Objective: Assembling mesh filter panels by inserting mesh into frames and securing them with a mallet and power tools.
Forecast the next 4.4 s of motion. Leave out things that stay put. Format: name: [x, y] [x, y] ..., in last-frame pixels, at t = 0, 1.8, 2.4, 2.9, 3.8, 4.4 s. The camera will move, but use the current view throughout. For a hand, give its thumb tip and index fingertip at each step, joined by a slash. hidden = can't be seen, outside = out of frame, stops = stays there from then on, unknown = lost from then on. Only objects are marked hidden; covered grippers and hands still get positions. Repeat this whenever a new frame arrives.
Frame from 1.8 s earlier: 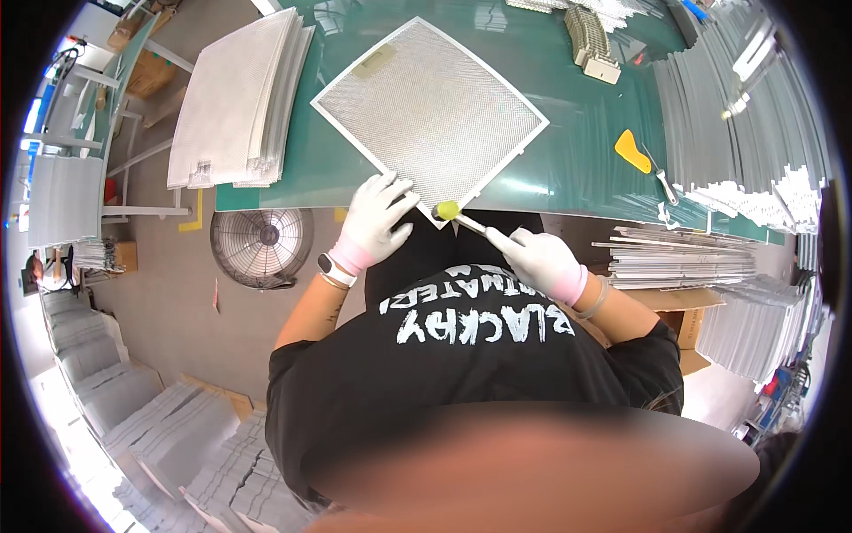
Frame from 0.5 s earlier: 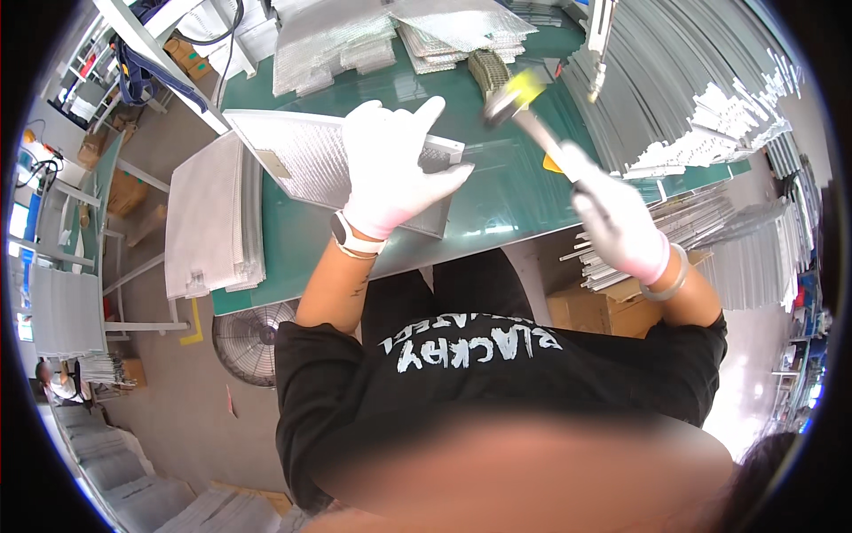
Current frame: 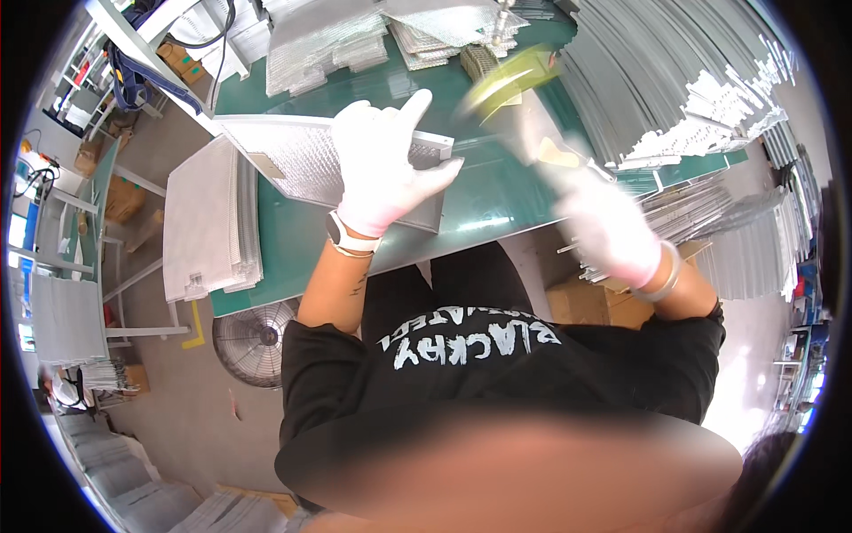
mallet with yellow-green head: [546, 144] [501, 181] stops
notched mesh sheet: [201, 220] [205, 206] [147, 207] [365, 191] [361, 183] [361, 183]
notched mesh sheet: [324, 40] [324, 40] [324, 40] [324, 40] [306, 32] [355, 171]
left hand: [452, 160]/[430, 98] [240, 252]/[207, 257] [137, 278]/[134, 261] [385, 241]/[366, 221] [318, 215]/[305, 199] [336, 238]/[301, 220]

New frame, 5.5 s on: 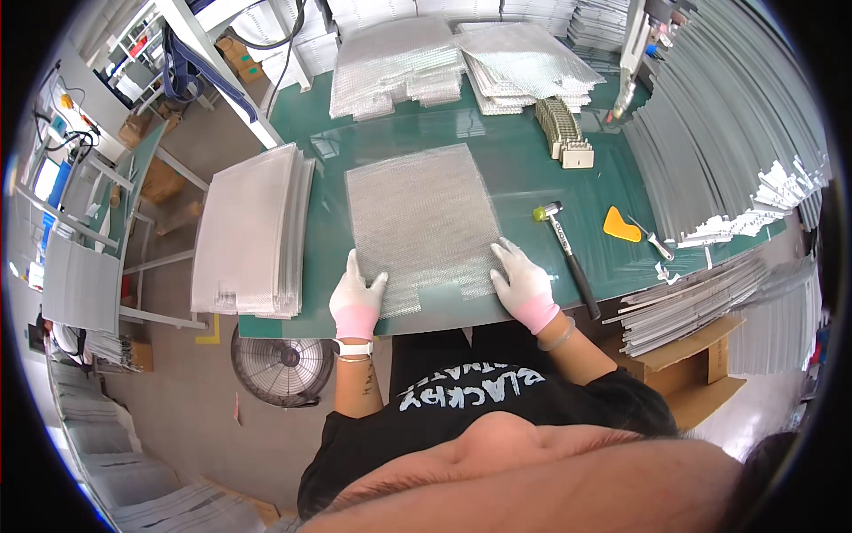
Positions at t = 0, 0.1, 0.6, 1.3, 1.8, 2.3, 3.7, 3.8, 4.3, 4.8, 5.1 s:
notched mesh sheet: [423, 229] [425, 226] [442, 221] [469, 237] [469, 237] hidden hidden hidden hidden hidden hidden
notched mesh sheet: [527, 56] [527, 56] [530, 61] [536, 61] [390, 182] [437, 217] [431, 217] [434, 226] [444, 236] [442, 243] [453, 262]
left hand: [385, 276]/[350, 250] [385, 275]/[349, 249] [397, 275]/[379, 241] [398, 289]/[363, 251] [385, 287]/[367, 259] [412, 270]/[375, 234] [411, 264]/[375, 234] [414, 267]/[378, 237] [415, 282]/[382, 253] [412, 284]/[385, 258] [419, 292]/[384, 261]
right hand: [495, 273]/[497, 245] [494, 273]/[497, 246] [528, 102]/[551, 74] [593, 48]/[610, 44] [483, 299]/[504, 237] [501, 260]/[518, 215] [499, 255]/[505, 224] [503, 259]/[506, 229] [568, 169]/[569, 143] [574, 168]/[577, 156] [589, 174]/[589, 171]

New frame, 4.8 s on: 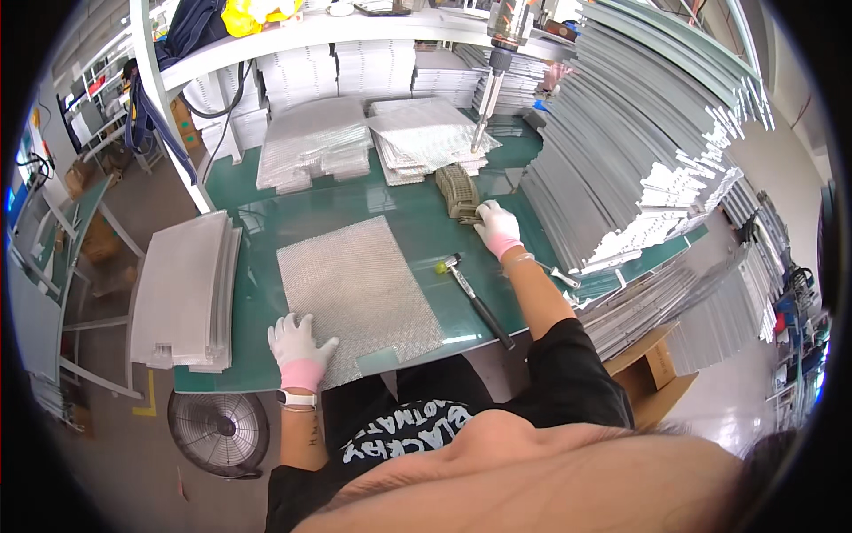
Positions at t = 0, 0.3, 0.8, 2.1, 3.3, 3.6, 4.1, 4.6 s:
notched mesh sheet: [357, 296] [365, 308] [356, 301] [363, 312] [363, 312] [388, 327] [394, 331] [401, 325]
gray plastic latch plate: hidden hidden [417, 385] [399, 396] [392, 386] [448, 385] stops
left hand: [336, 341]/[310, 318] [341, 344]/[308, 316] [354, 379]/[367, 382] [386, 393]/[396, 398] [384, 377]/[386, 366] [429, 360]/[424, 325] [430, 367]/[424, 332] unknown
right hand: [479, 224]/[480, 213] [490, 226]/[490, 223] [426, 390]/[422, 383] [413, 381]/[407, 385] [393, 393]/[386, 413] [456, 374]/[442, 377] [442, 371]/[432, 376] [440, 376]/[435, 381]

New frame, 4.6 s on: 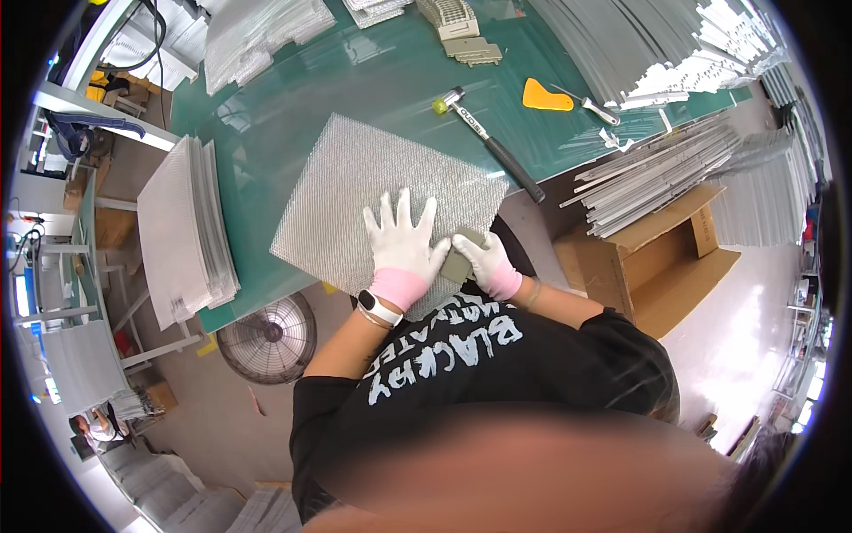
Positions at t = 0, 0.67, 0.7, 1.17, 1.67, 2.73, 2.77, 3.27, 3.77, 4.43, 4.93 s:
notched mesh sheet: [388, 194] [399, 180] [400, 179] [370, 157] [352, 139] [352, 139] [352, 139] [352, 139] [334, 164] [298, 138] [306, 135]
gray plastic latch plate: [461, 256] [424, 248] [425, 248] [403, 217] [377, 196] [377, 196] [377, 196] [377, 196] [333, 234] [320, 192] [326, 193]
aluminum frame strip: hidden hidden hidden hidden [621, 184] [485, 303] [487, 313] [515, 300] [490, 284] [487, 291] [495, 295]
right hand: [455, 238]/[450, 244] [490, 243]/[492, 228] [511, 234]/[510, 220] [586, 216]/[582, 213] [649, 191]/[640, 188] [691, 178]/[674, 171] [710, 175]/[698, 170] [455, 48]/[447, 66] [449, 209]/[443, 169] [436, 216]/[427, 181] [445, 215]/[432, 181]

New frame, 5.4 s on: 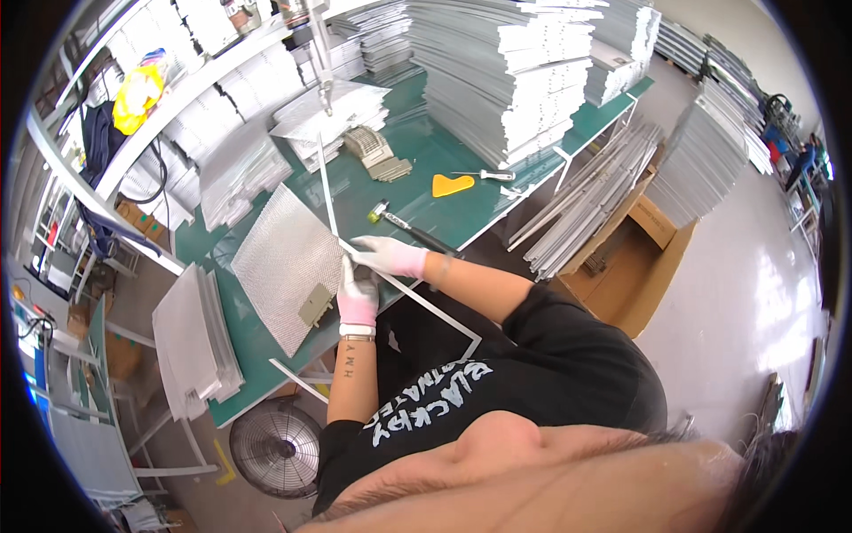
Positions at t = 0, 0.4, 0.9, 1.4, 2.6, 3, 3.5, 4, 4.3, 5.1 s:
notched mesh sheet: [288, 266] [300, 267] [284, 242] [218, 170] [224, 148] [272, 203] [282, 221] [272, 225] [271, 220] [278, 227]
gray plastic latch plate: [315, 304] [325, 304] [325, 299] [267, 270] [285, 231] [311, 268] [313, 273] [308, 280] [306, 274] [301, 269]
aluminum frame strip: [473, 341] [475, 345] [473, 344] [401, 290] [379, 254] [376, 255] [372, 253] [371, 257] [365, 253] [359, 246]
left hand: [345, 265]/[356, 253] [288, 344]/[286, 334] [271, 346]/[252, 329] [208, 332]/[182, 312] [234, 280]/[214, 267] [237, 288]/[221, 266] [237, 285]/[221, 272] [204, 271]/[197, 256] [202, 267]/[193, 254] [205, 280]/[198, 272]
right hand: [353, 259]/[347, 244] [351, 265]/[353, 264] [378, 249]/[362, 241] [346, 193]/[340, 189] [350, 182]/[341, 166] [355, 175]/[347, 163] [354, 185]/[345, 172] [333, 149]/[329, 138] [330, 156]/[336, 154] [348, 171]/[358, 173]

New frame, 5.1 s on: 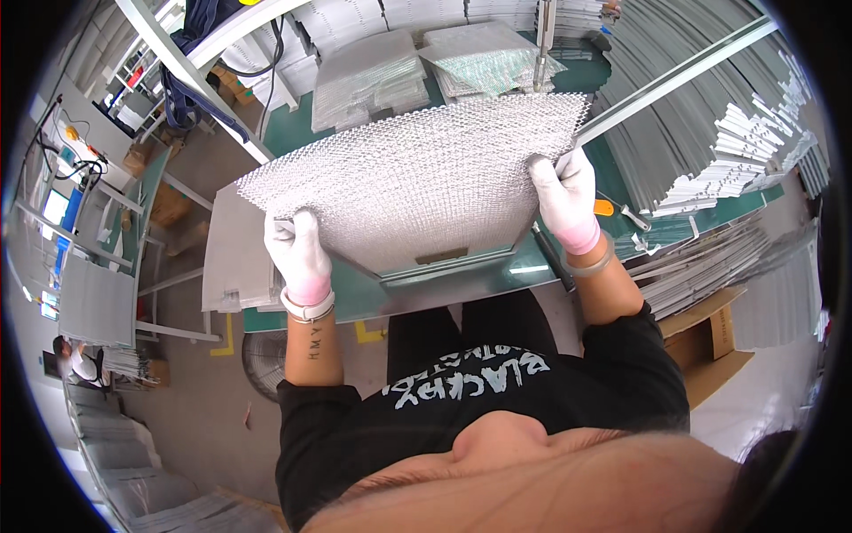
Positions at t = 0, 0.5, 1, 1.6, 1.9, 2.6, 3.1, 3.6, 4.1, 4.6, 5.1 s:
notched mesh sheet: [426, 184] [425, 207] [418, 213] [470, 326] [472, 338] [473, 328] [437, 292] [416, 216] [412, 219] [415, 211] [459, 337]
gray plastic latch plate: [442, 256] [444, 266] [435, 266] [438, 256] [442, 265] [435, 257] [426, 249] [425, 243] [428, 253] [433, 256] [429, 267]
aluminum frame strip: [511, 253] [508, 256] [499, 255] [494, 231] [501, 237] [504, 237] [486, 224] [484, 229] [490, 239] [497, 245] [490, 239]
left hand: [304, 203]/[298, 190] [331, 227]/[317, 199] [301, 207]/[298, 208] [386, 351]/[418, 313] [395, 309]/[416, 283] [476, 265]/[488, 253] [306, 349]/[350, 326] [319, 238]/[312, 228] [369, 265]/[335, 246] [393, 282]/[377, 272] [394, 304]/[408, 292]
right hand: [530, 157]/[538, 164] [517, 179]/[511, 158] [538, 140]/[532, 135] [583, 333]/[579, 318] [592, 361]/[586, 334] [586, 339]/[589, 325] [547, 239]/[551, 236] [532, 149]/[524, 151] [527, 147]/[520, 145] [528, 140]/[524, 143] [597, 314]/[566, 306]

